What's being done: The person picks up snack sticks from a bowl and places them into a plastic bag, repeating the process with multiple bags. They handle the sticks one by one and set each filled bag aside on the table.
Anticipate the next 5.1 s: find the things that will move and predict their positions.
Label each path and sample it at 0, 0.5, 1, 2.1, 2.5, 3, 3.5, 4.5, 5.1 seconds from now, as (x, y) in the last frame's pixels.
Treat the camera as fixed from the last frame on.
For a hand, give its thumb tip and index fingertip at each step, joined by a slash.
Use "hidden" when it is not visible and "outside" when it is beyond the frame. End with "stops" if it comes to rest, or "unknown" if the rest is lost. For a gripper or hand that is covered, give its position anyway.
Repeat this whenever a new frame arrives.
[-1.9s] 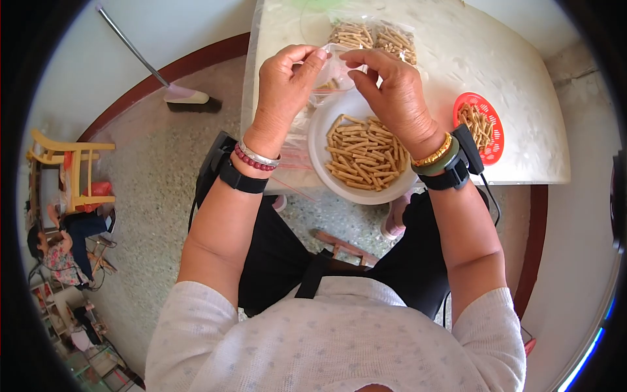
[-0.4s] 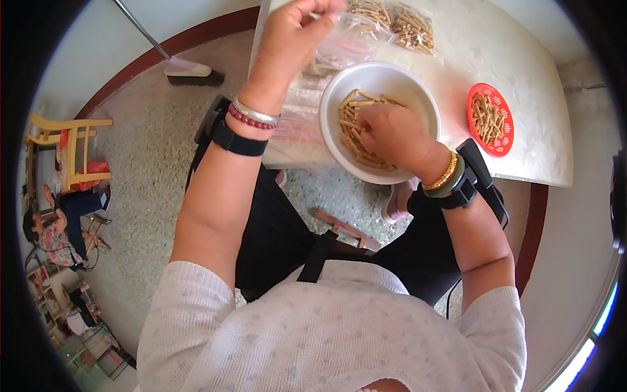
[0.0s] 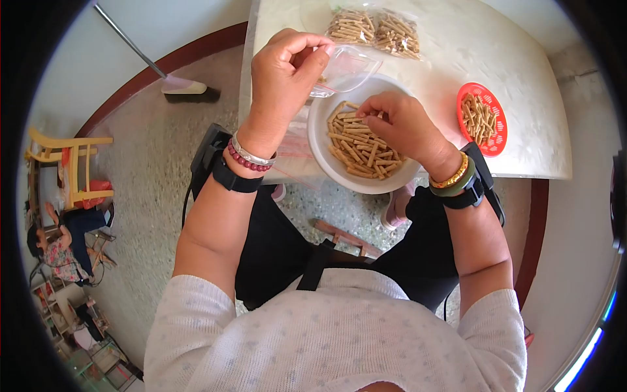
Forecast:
clear plastic zip bag: (340, 71) (337, 70) (316, 42) (344, 67) (349, 69) (343, 65) (341, 67) (352, 71) (352, 72)
tan snack stick: hidden (377, 100) hidden hidden hidden hidden hidden (412, 79) (406, 81)
left hand: (330, 52)/(330, 44) (325, 47)/(324, 44) (310, 4)/(305, 2) (331, 51)/(331, 42) (341, 49)/(336, 43) (333, 33)/(326, 32) (326, 46)/(321, 41) (336, 53)/(331, 49) (338, 55)/(333, 53)
right hand: (368, 118)/(365, 114) (376, 109)/(368, 99) (354, 66)/(353, 64) (363, 119)/(364, 117) (364, 116)/(364, 112) (371, 111)/(369, 108) (365, 111)/(366, 109) (420, 63)/(400, 64) (404, 88)/(401, 76)

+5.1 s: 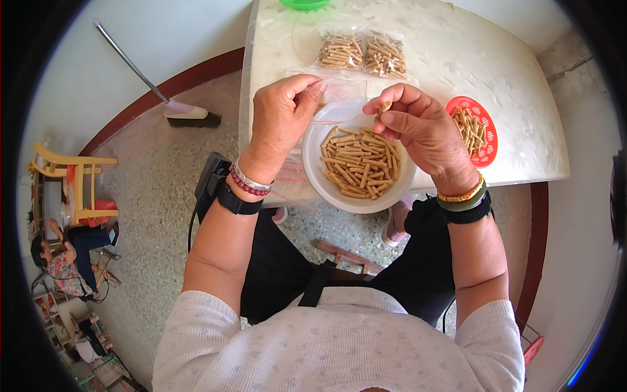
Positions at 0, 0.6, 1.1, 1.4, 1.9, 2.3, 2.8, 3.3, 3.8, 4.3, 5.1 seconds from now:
clear plastic zip bag: (338, 101) (340, 101) (331, 97) (315, 98) (332, 98) (337, 101) (328, 96) (336, 101) stops
tan snack stick: (385, 107) (390, 110) (344, 100) (313, 96) hidden hidden hidden hidden hidden hidden hidden
left hand: (324, 86)/(320, 84) (326, 86)/(322, 83) (314, 79)/(315, 79) (307, 73)/(308, 73) (318, 77)/(316, 76) (324, 80)/(320, 80) (314, 77)/(311, 76) (322, 83)/(320, 81) (317, 80)/(313, 78) stops
right hand: (384, 113)/(381, 102) (387, 118)/(389, 106) (356, 102)/(360, 97) (325, 94)/(323, 84) (374, 134)/(375, 133) (346, 171)/(346, 168) (340, 152)/(337, 153) (364, 133)/(353, 134) (364, 131)/(357, 130) (369, 127)/(356, 127) (370, 139)/(363, 126)

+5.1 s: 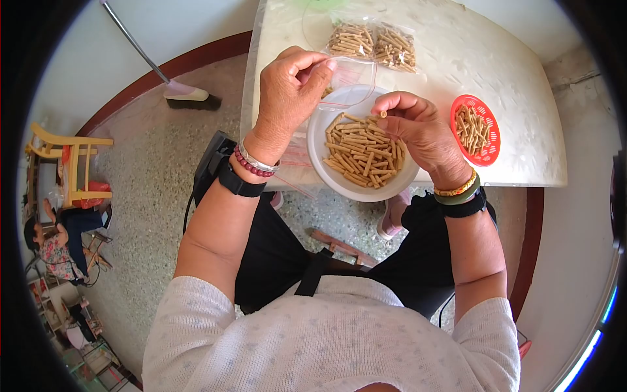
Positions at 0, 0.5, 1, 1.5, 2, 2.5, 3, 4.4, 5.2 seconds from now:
clear plastic zip bag: (346, 83) (343, 82) (324, 79) (337, 75) (339, 78) (339, 77) (342, 78) (330, 86) (342, 81)
tan snack stick: (382, 114) (390, 101) (327, 79) hidden hidden hidden hidden hidden hidden
tan snack stick: hidden hidden hidden hidden hidden (350, 133) (368, 131) (340, 74) hidden
left hand: (331, 62)/(327, 61) (329, 60)/(326, 59) (322, 53)/(319, 56) (324, 54)/(321, 55) (328, 57)/(323, 59) (325, 56)/(322, 58) (330, 58)/(326, 60) stops
right hand: (381, 125)/(376, 112) (390, 97)/(385, 92) (342, 74)/(336, 65) (355, 139)/(353, 134) (331, 161)/(330, 157) (350, 120)/(337, 114) (365, 118)/(353, 118) (342, 80)/(337, 67) (377, 149)/(373, 148)

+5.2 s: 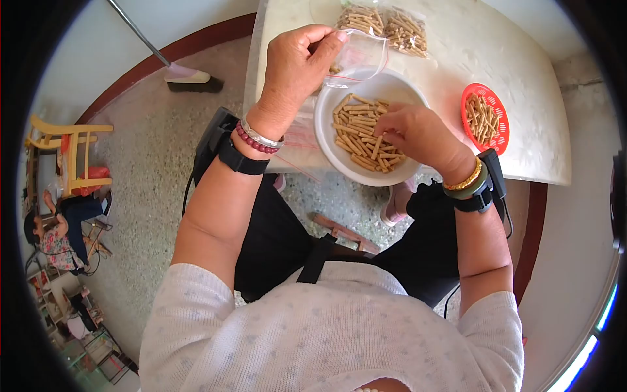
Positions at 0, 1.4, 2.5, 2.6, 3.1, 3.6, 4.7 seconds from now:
clear plastic zip bag: (354, 60) (360, 63) (360, 61) (359, 60) (348, 53) (344, 49) (353, 60)
tan snack stick: hidden (409, 89) (400, 73) (393, 76) (341, 45) hidden hidden
left hand: (344, 36)/(340, 38) (348, 42)/(345, 43) (347, 42)/(345, 44) (346, 42)/(345, 43) (336, 35)/(334, 35) (332, 32)/(329, 35) (343, 38)/(339, 39)
right hand: (387, 132)/(383, 131) (414, 91)/(404, 84) (404, 67)/(399, 56) (397, 67)/(388, 55) (352, 63)/(343, 52) (375, 46)/(368, 43) (372, 121)/(366, 120)

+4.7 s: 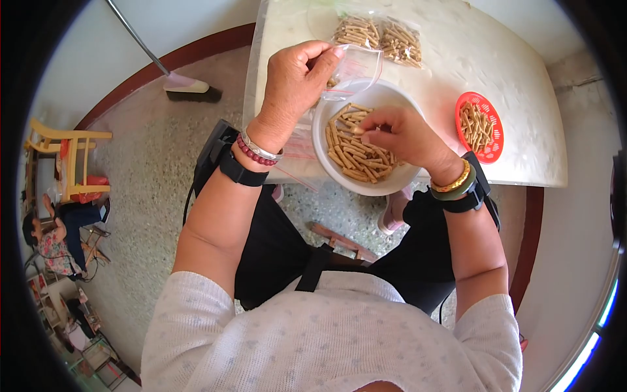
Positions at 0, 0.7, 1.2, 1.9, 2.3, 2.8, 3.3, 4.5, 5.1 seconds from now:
clear plastic zip bag: (350, 73) (354, 75) (353, 75) (353, 75) (343, 70) (335, 64) (349, 68) (327, 75) (333, 93)
tan snack stick: (359, 130) (389, 106) (393, 99) (389, 89) (352, 67) hidden hidden hidden hidden
tan snack stick: hidden hidden hidden hidden hidden hidden hidden (418, 165) (439, 245)
left hand: (340, 52)/(336, 53) (344, 54)/(340, 58) (343, 54)/(341, 56) (344, 54)/(339, 58) (338, 47)/(333, 53) (330, 44)/(328, 46) (337, 48)/(334, 49) (323, 62)/(320, 60) (322, 108)/(314, 80)
right hand: (368, 132)/(362, 132) (394, 106)/(382, 98) (393, 107)/(390, 95) (398, 95)/(385, 85) (363, 72)/(353, 68) (354, 51)/(343, 53) (377, 135)/(378, 135) (422, 160)/(418, 153) (461, 228)/(437, 223)

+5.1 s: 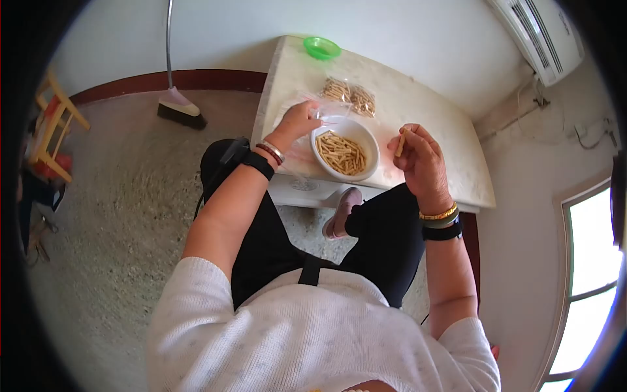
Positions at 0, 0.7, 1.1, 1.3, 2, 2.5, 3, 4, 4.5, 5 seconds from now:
clear plastic zip bag: (328, 116) (315, 105) (332, 98) (335, 100) (336, 99) (342, 101) (346, 97) (337, 99) stops
tan snack stick: (401, 144) (364, 112) (347, 99) (348, 106) (354, 95) (356, 97) (372, 83) (351, 86) stops
left hand: (321, 122)/(317, 107) (316, 82)/(315, 82) (323, 88)/(324, 82) (327, 97)/(328, 89) (329, 99)/(324, 89) (335, 96)/(336, 89) (343, 80)/(335, 77) (337, 85)/(336, 80) (337, 81)/(337, 79) (340, 85)/(339, 79)
right hand: (407, 129)/(398, 134) (333, 106)/(334, 104) (352, 99)/(354, 98) (353, 106)/(354, 107) (358, 98)/(358, 95) (360, 99)/(361, 97) (376, 78)/(369, 79) (350, 91)/(348, 87) (363, 83)/(364, 76) (355, 85)/(355, 85)

